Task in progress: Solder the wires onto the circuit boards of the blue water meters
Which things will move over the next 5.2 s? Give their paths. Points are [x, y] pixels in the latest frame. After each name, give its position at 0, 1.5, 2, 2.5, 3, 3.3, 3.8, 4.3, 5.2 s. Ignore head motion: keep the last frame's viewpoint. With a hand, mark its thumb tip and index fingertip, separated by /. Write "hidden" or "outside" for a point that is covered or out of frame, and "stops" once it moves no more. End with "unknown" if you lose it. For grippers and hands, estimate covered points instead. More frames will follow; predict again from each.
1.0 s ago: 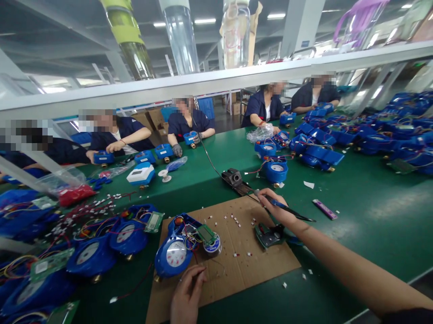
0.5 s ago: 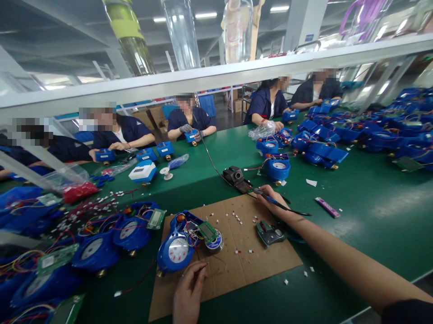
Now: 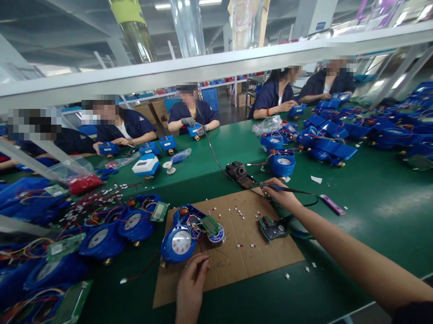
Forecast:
blue soldering iron with grey collar: [274, 187] [275, 183] [273, 188] [277, 181] [285, 179] [288, 180] [279, 184] [269, 208] [224, 230]
left hand: [206, 262]/[208, 258] [206, 261]/[205, 257] [207, 261]/[205, 257] [208, 260]/[208, 257] [207, 260]/[207, 257] [206, 260]/[207, 258] [205, 261]/[207, 258] [208, 257]/[210, 254] [207, 243]/[211, 237]
right hand: [265, 188]/[264, 185] [265, 181]/[263, 184] [262, 187]/[261, 184] [268, 179]/[265, 182] [277, 178]/[277, 180] [283, 177]/[282, 180] [270, 182]/[271, 181] [259, 208]/[258, 200] [221, 231]/[213, 222]

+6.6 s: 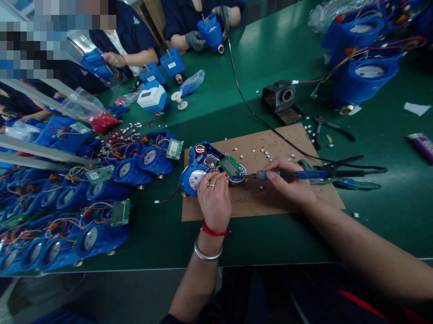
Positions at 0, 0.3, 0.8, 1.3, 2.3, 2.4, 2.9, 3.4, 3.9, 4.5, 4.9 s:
blue soldering iron with grey collar: [284, 175] [283, 174] [284, 172] [283, 173] [284, 172] [284, 172] [283, 173] [284, 173] [287, 171] [293, 165] [293, 165]
right hand: [267, 173]/[264, 174] [266, 173]/[264, 173] [267, 172]/[265, 173] [267, 172]/[265, 173] [268, 171]/[265, 172] [268, 171]/[265, 172] [266, 172]/[265, 173] [268, 172]/[266, 174] [272, 168]/[269, 169] [280, 161]/[275, 162] [280, 161]/[275, 161]

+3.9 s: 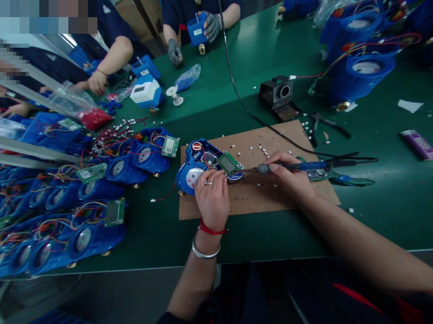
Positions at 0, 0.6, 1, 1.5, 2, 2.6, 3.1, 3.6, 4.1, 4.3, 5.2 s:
blue soldering iron with grey collar: [285, 167] [291, 162] [291, 162] [291, 162] [287, 167] [284, 169] [281, 163] [279, 155] stops
right hand: [269, 165]/[266, 166] [278, 158]/[273, 159] [277, 158]/[273, 158] [277, 158]/[272, 159] [272, 164]/[269, 167] [269, 166]/[266, 168] [267, 162]/[264, 167] [264, 153]/[263, 160] stops

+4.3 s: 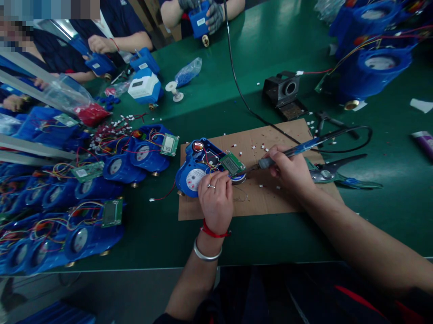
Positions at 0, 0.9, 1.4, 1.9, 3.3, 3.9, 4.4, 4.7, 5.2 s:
blue soldering iron with grey collar: [284, 156] [285, 155] [285, 156] [284, 156] [389, 148] [364, 158] [300, 168] [311, 155] [309, 162]
left hand: [230, 182]/[234, 178] [230, 182]/[233, 178] [230, 182]/[233, 178] [230, 181]/[234, 178] [233, 179]/[236, 180] [229, 182]/[233, 183] [226, 182]/[231, 179] [220, 181]/[227, 177] unknown
right hand: [270, 153]/[268, 161] [270, 153]/[267, 161] [269, 153]/[266, 161] [270, 153]/[268, 161] [374, 139]/[368, 133] [346, 154]/[345, 148] [285, 168]/[285, 164] [300, 155]/[296, 148] [301, 159]/[290, 159]

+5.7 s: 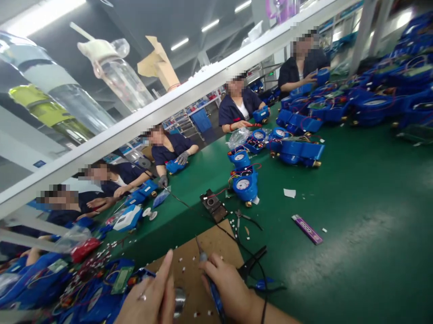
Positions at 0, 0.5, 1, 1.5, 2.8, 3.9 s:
blue soldering iron with grey collar: [209, 277] [208, 276] [208, 273] [206, 267] [212, 265] [209, 269]
left hand: [169, 279]/[172, 254] [194, 218]/[183, 185] [181, 207]/[171, 179] [186, 202]/[182, 179] [190, 301]/[194, 275] outside
right hand: [206, 277]/[198, 269] [210, 288]/[200, 272] [216, 292]/[200, 268] [207, 277]/[199, 266] [211, 270]/[200, 254] [204, 281]/[200, 259]

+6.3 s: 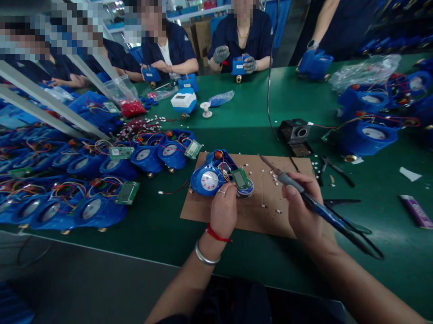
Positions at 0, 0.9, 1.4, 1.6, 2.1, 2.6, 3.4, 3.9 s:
blue soldering iron with grey collar: [301, 191] [287, 185] [285, 183] [284, 182] [284, 183] [285, 184] [288, 186] [300, 181]
right hand: [287, 187]/[290, 177] [274, 181]/[275, 187] [272, 179]/[273, 186] [272, 180]/[273, 186] [272, 179]/[274, 185] [272, 182]/[273, 186] [277, 183]/[276, 186] [292, 176]/[289, 179]

